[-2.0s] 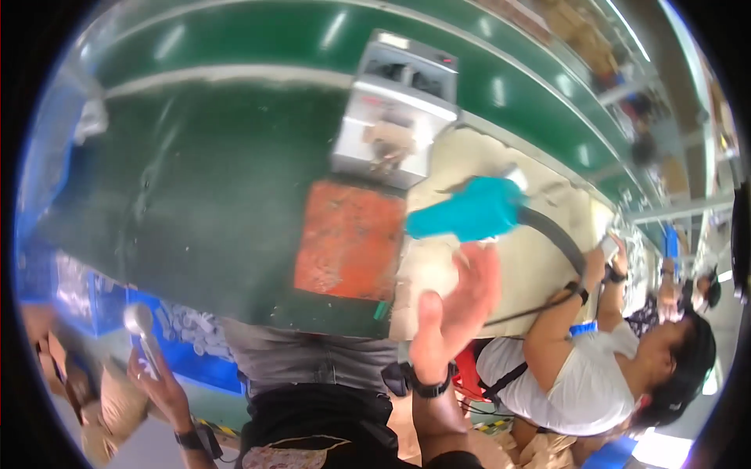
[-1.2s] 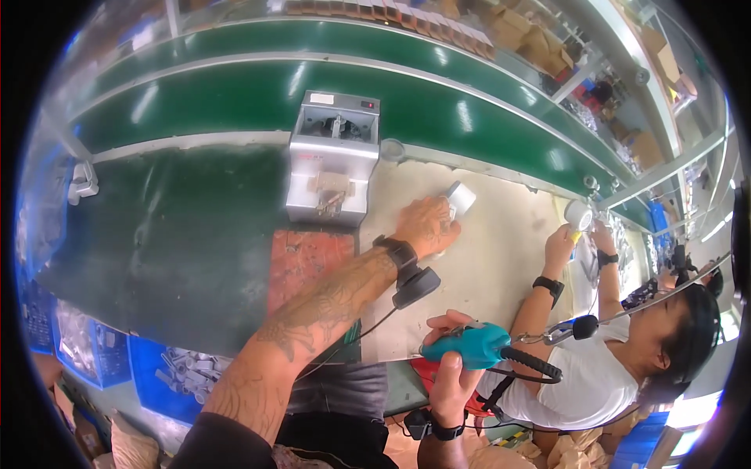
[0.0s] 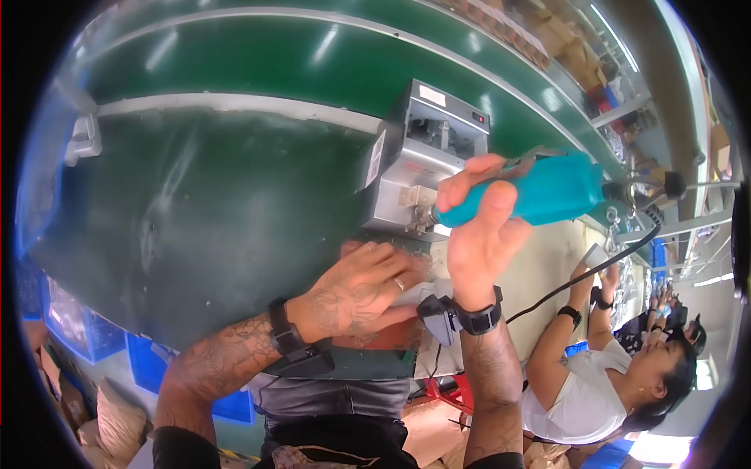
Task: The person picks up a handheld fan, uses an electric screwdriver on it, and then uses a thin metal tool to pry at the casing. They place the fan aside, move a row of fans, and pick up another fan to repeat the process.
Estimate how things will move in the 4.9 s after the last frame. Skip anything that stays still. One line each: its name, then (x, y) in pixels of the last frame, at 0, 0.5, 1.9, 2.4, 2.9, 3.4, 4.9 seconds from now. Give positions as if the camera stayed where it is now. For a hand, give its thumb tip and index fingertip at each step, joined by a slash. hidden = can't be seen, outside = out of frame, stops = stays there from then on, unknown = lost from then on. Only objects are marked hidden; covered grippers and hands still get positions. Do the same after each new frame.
teal electric screwdriver: (528, 193) (549, 270) (527, 198) (543, 307) (531, 306) (549, 384) (514, 352)
white handheld fan: (420, 293) (430, 296) (417, 292) (427, 294) (428, 295) (419, 326) (181, 194)
white handheld fan: hidden hidden (512, 248) (512, 248) (512, 248) (512, 248) (438, 297)
left hand: (406, 307)/(420, 276) (411, 307)/(419, 275) (400, 303)/(417, 277) (405, 301)/(417, 272) (405, 301)/(424, 266) (375, 328)/(385, 312) (412, 312)/(424, 296)
right hand: (504, 190)/(473, 165) (534, 269)/(489, 225) (501, 184)/(468, 176) (528, 321)/(491, 264) (510, 314)/(478, 286) (565, 403)/(527, 363) (493, 364)/(479, 324)

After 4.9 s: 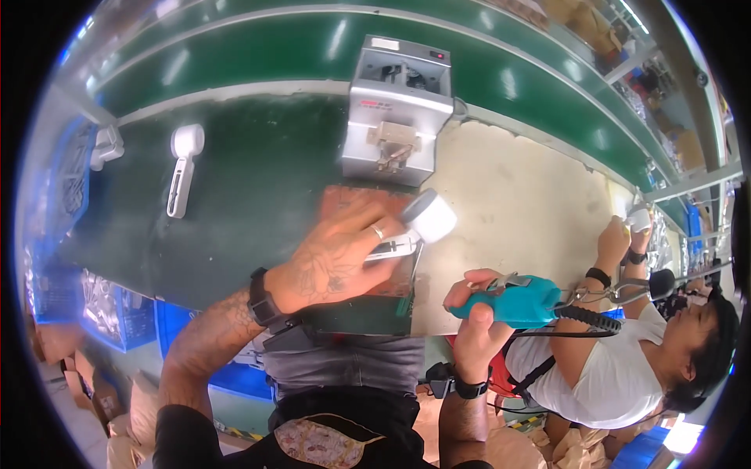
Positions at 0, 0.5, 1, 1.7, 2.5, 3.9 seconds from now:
teal electric screwdriver: (514, 303) (507, 293) (541, 205) (469, 101) (508, 196) (517, 226)
left hand: (393, 257)/(402, 236) (395, 264)/(401, 236) (401, 251)/(406, 222) (395, 261)/(405, 223) (403, 256)/(407, 227) (396, 247)/(408, 217)
right hand: (479, 309)/(473, 271) (476, 302)/(463, 257) (548, 208)/(480, 142) (418, 91)/(404, 103) (467, 188)/(448, 181) (488, 227)/(459, 193)

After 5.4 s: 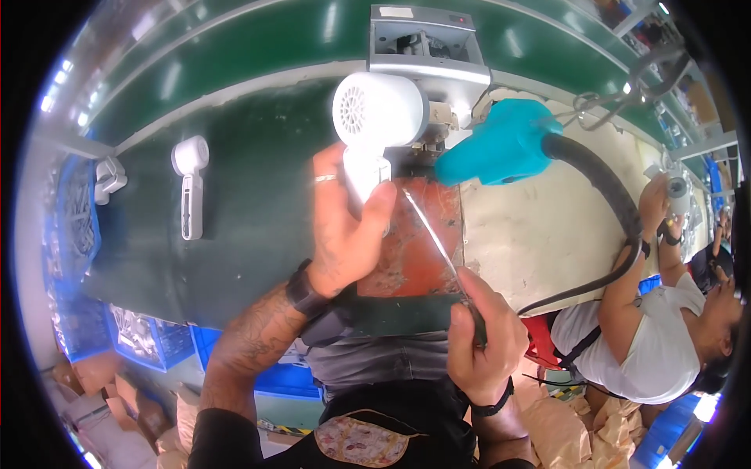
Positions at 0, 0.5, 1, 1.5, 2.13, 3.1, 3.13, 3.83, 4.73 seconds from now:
thin green-handled metal tool: (451, 267) (443, 268) (438, 274) (440, 274) (437, 272) (443, 270) (443, 270) (434, 264) (435, 276)
white handheld fan: (373, 141) (376, 142) (377, 147) (378, 146) (379, 149) (381, 150) (383, 150) (380, 149) (388, 155)
left hand: (383, 190)/(356, 147) (385, 194)/(358, 146) (387, 196)/(359, 148) (389, 197)/(361, 149) (390, 199)/(361, 153) (392, 200)/(365, 152) (392, 201)/(365, 152) (390, 200)/(363, 155) (390, 198)/(368, 162)
right hand: (457, 306)/(468, 273) (449, 297)/(454, 268) (445, 302)/(451, 272) (445, 301)/(452, 267) (448, 303)/(454, 269) (441, 300)/(457, 261) (441, 300)/(457, 261) (448, 303)/(453, 265) (434, 306)/(447, 264)

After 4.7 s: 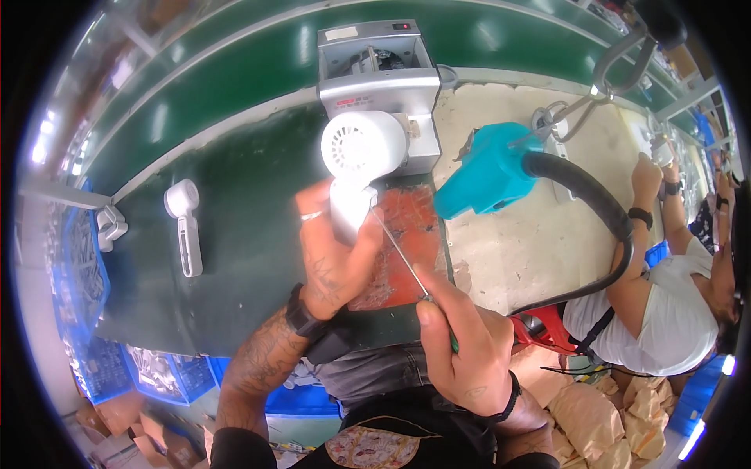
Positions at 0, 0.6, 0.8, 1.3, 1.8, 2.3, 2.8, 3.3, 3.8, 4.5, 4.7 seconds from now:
teal electric screwdriver: (489, 174) (489, 174) (489, 174) (489, 174) (489, 174) (519, 187) (582, 284) (524, 236) (523, 228) (576, 355) (578, 359)
thin green-handled metal tool: (419, 283) (415, 277) (423, 278) (489, 325) (450, 265) hidden hidden hidden hidden (446, 297) (446, 297)
white handheld fan: (358, 172) (351, 166) (361, 163) (319, 169) (345, 165) (398, 190) (448, 236) (442, 235) (439, 239) (433, 271) (404, 258)
left hand: (367, 213)/(340, 183) (366, 210)/(338, 177) (370, 206)/(342, 174) (347, 197)/(324, 175) (345, 204)/(343, 171) (387, 215)/(375, 159) (428, 254)/(445, 215) (424, 260)/(435, 225) (424, 260)/(432, 225) (393, 301)/(388, 270) (363, 301)/(353, 272)
right hand: (418, 313)/(424, 270) (425, 304)/(422, 267) (420, 303)/(421, 262) (485, 331)/(499, 302) (461, 285)/(460, 252) (485, 204)/(504, 153) (614, 338)/(551, 216) (557, 264)/(485, 191) (495, 242)/(473, 214) (592, 392)/(548, 321) (583, 395)/(548, 320)

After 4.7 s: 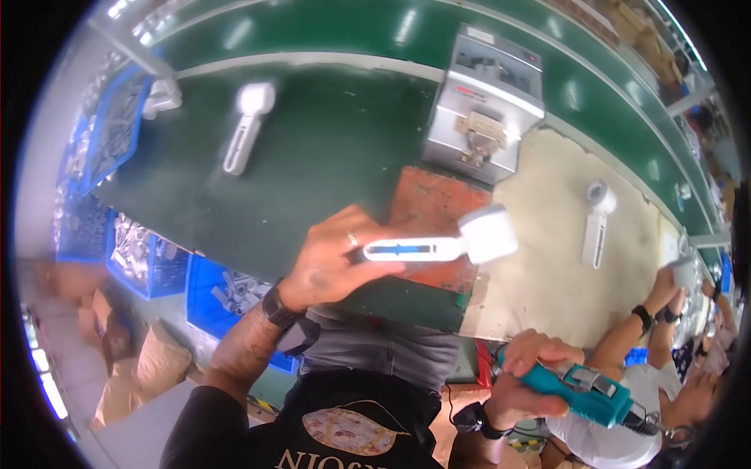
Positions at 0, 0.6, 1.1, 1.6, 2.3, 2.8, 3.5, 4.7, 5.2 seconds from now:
teal electric screwdriver: (569, 387) (574, 382) (565, 401) (580, 357) (611, 272) (596, 258) (609, 260) (592, 192) (580, 188)
white handheld fan: (448, 244) (270, 122) stops
white handheld fan: (598, 218) (598, 218) (596, 209) (581, 234) (490, 258) (490, 260) (488, 256) (482, 233) (479, 233)
left hand: (391, 266)/(397, 236) (462, 204)/(460, 163) (598, 228)/(581, 209) (563, 242)/(575, 221) (470, 270)/(480, 246) (467, 276)/(476, 251) (471, 272)/(484, 243) (470, 251)/(479, 218) (464, 254)/(478, 214)
right hand: (557, 427)/(549, 349) (550, 403)/(534, 341) (541, 416)/(529, 358) (545, 365)/(547, 312) (615, 341)/(582, 226) (606, 301)/(557, 208) (614, 304)/(566, 207) (594, 200)/(548, 163) (566, 194)/(536, 182)

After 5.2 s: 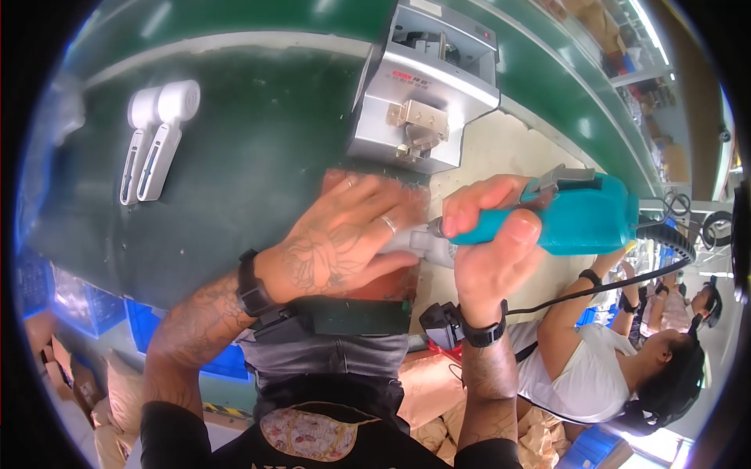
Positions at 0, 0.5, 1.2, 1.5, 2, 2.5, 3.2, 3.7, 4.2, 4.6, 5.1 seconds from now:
teal electric screwdriver: (549, 219) (575, 144) (563, 273) (553, 269) (547, 274) (549, 252) (513, 366) (508, 382) (521, 333) (516, 306) (579, 315)
white handheld fan: (418, 243) (424, 243) (427, 241) (422, 241) (417, 246) (414, 241) (193, 162) stops
white handheld fan: (557, 210) (557, 210) (557, 210) (557, 210) (557, 210) (557, 210) (557, 210) (510, 181) (508, 225) (444, 256) (442, 260)
left hand: (402, 260)/(414, 217) (405, 259)/(420, 222) (405, 252)/(420, 220) (400, 252)/(415, 221) (395, 255)/(414, 221) (393, 251)/(420, 213) (315, 199)/(317, 155) (519, 199)/(490, 176) (485, 240)/(485, 214) (412, 276)/(423, 251) (416, 272)/(420, 250)
right hand: (534, 227)/(486, 191) (588, 136)/(515, 94) (582, 302)/(515, 203) (561, 298)/(494, 211) (547, 301)/(482, 228) (498, 260)/(468, 219) (492, 395)/(465, 335) (489, 408)/(464, 349) (498, 352)/(490, 300) (499, 325)/(475, 273) (587, 356)/(541, 244)

